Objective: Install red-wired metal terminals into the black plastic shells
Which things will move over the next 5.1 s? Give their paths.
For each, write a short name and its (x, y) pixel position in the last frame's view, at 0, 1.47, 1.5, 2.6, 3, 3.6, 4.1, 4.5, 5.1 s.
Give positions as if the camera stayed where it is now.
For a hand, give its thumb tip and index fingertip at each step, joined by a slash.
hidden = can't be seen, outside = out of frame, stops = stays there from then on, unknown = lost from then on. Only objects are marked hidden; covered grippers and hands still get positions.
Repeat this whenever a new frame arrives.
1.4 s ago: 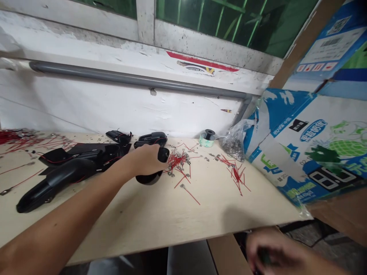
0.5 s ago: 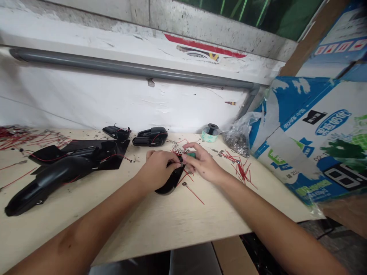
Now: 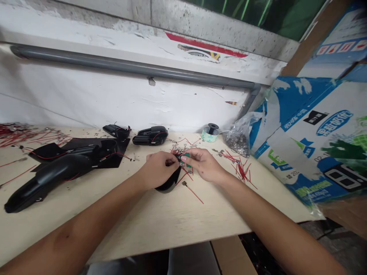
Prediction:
black plastic shell: (169, 176) (174, 174) (174, 174) (186, 164) (185, 164) (186, 167) stops
red-wired metal terminal: (180, 162) (179, 154) (178, 155) (180, 163) (179, 163) (180, 164) (180, 163) (180, 163) (178, 167)
left hand: (179, 163)/(179, 169) (180, 156)/(179, 161) (179, 156)/(179, 160) (179, 156)/(184, 159) (182, 157)/(184, 161) (181, 158)/(184, 162) (183, 157)/(183, 162) (184, 157)/(182, 162) (178, 161)/(184, 166)
right hand: (181, 157)/(183, 163) (182, 156)/(191, 167) (182, 156)/(190, 167) (191, 146)/(196, 158) (191, 146)/(195, 158) (188, 149)/(194, 160) (188, 148)/(194, 159) stops

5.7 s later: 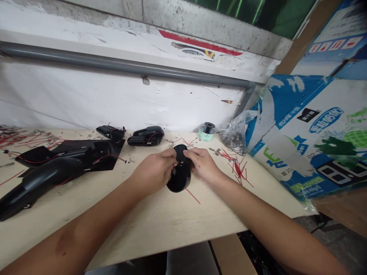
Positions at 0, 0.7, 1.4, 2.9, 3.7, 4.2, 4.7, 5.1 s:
black plastic shell: (179, 170) (187, 162) (175, 157) (175, 161) (171, 158) (162, 151) (164, 160) (167, 163)
small green-handled tool: hidden hidden (188, 146) (190, 155) (194, 151) (196, 159) (194, 159) (204, 149)
red-wired metal terminal: hidden hidden hidden hidden hidden hidden (183, 161) (188, 150)
left hand: (171, 164)/(178, 168) (179, 156)/(178, 149) (173, 154)/(177, 148) (176, 155)/(182, 151) (173, 153)/(177, 152) (162, 143)/(163, 141) (161, 148)/(161, 155) (161, 153)/(158, 147)
right hand: (183, 151)/(187, 160) (187, 145)/(187, 152) (187, 147)/(187, 143) (186, 146)/(187, 148) (191, 144)/(193, 147) (183, 168)/(186, 167) (184, 163)/(186, 166) (192, 148)/(196, 153)

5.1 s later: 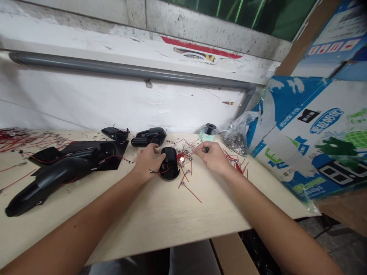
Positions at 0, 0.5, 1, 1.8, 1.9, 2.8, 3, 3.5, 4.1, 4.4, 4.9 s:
small green-handled tool: (205, 150) (197, 156) (193, 157) (187, 152) (185, 154) (183, 156) (184, 156) (188, 151) (183, 154) (185, 155) (188, 151)
red-wired metal terminal: (190, 150) (173, 148) (179, 151) (179, 160) (179, 161) (180, 163) (181, 163) (181, 159) (178, 157) (179, 159) (180, 155)
left hand: (163, 154)/(160, 147) (173, 146)/(172, 152) (175, 150)/(175, 155) (178, 163)/(180, 167) (178, 164)/(180, 169) (179, 165)/(178, 172) (179, 165)/(179, 171) (179, 162)/(179, 169) (179, 161)/(180, 168) (179, 163)/(180, 170) (180, 158)/(179, 155)
right hand: (193, 148)/(197, 154) (181, 151)/(183, 158) (190, 147)/(184, 147) (181, 154)/(184, 154) (180, 155)/(184, 158) (177, 158)/(186, 166) (179, 157)/(185, 165) (183, 149)/(189, 161) (180, 154)/(187, 165) (179, 155)/(185, 164) (182, 150)/(189, 162)

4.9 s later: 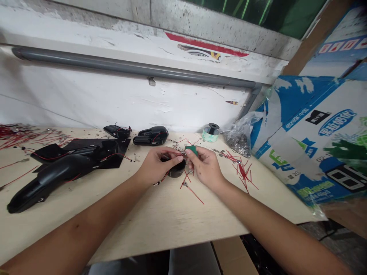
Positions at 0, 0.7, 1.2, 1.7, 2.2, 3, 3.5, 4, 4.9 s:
black plastic shell: (175, 167) (174, 168) (180, 164) (179, 164) (178, 164) (180, 156) (174, 158) (178, 163) (178, 164)
small green-handled tool: (191, 150) (194, 154) (196, 156) (195, 155) (195, 156) (197, 153) (193, 151) (188, 161) (188, 162)
red-wired metal terminal: (183, 154) (174, 153) (176, 158) (175, 161) (174, 163) (174, 159) hidden hidden hidden
left hand: (183, 157)/(181, 155) (177, 150)/(175, 152) (176, 152)/(178, 154) (178, 155)/(180, 158) (177, 155)/(180, 160) (173, 146)/(168, 138) (177, 151)/(177, 149) (183, 157)/(182, 151) (184, 157)/(181, 154)
right hand: (185, 150)/(192, 162) (180, 163)/(191, 174) (184, 157)/(188, 159) (182, 156)/(188, 157) (182, 156)/(189, 158) (185, 152)/(190, 154) (188, 149)/(187, 150) (181, 155)/(186, 157) (181, 157)/(189, 160)

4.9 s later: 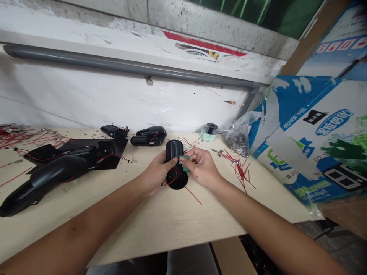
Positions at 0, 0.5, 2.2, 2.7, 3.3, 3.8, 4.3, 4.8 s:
black plastic shell: (148, 137) (148, 137) (148, 137) (148, 137) (148, 137) (155, 140) (189, 162) (167, 168)
small green-handled tool: (186, 163) (186, 164) hidden hidden (221, 202) (197, 152) (194, 153) (191, 154)
left hand: (182, 157)/(179, 155) (183, 160)/(180, 157) (171, 163)/(176, 158) (171, 164)/(176, 159) (149, 148)/(144, 132) (156, 149)/(148, 131) (175, 169)/(179, 140) (174, 152)/(175, 154)

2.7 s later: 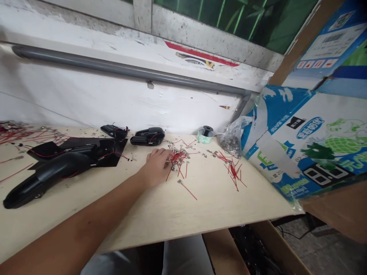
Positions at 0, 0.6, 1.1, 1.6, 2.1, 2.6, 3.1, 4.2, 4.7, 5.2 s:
black plastic shell: (147, 138) (147, 138) (156, 140) (186, 159) (167, 164) (167, 172) (166, 172) (169, 168) (176, 170) (177, 164)
small green-handled tool: hidden (214, 195) (194, 152) (191, 153) (188, 154) (185, 155) (182, 159) hidden hidden hidden
red-wired metal terminal: hidden hidden hidden hidden hidden (178, 159) (177, 159) (172, 153) hidden hidden
left hand: (170, 163)/(174, 158) (149, 147)/(145, 132) (156, 149)/(149, 131) (173, 166)/(177, 140) (173, 151)/(173, 153) (178, 158)/(177, 162) (177, 157)/(176, 162) (172, 151)/(173, 152) (171, 155)/(180, 152) (165, 154)/(172, 153)

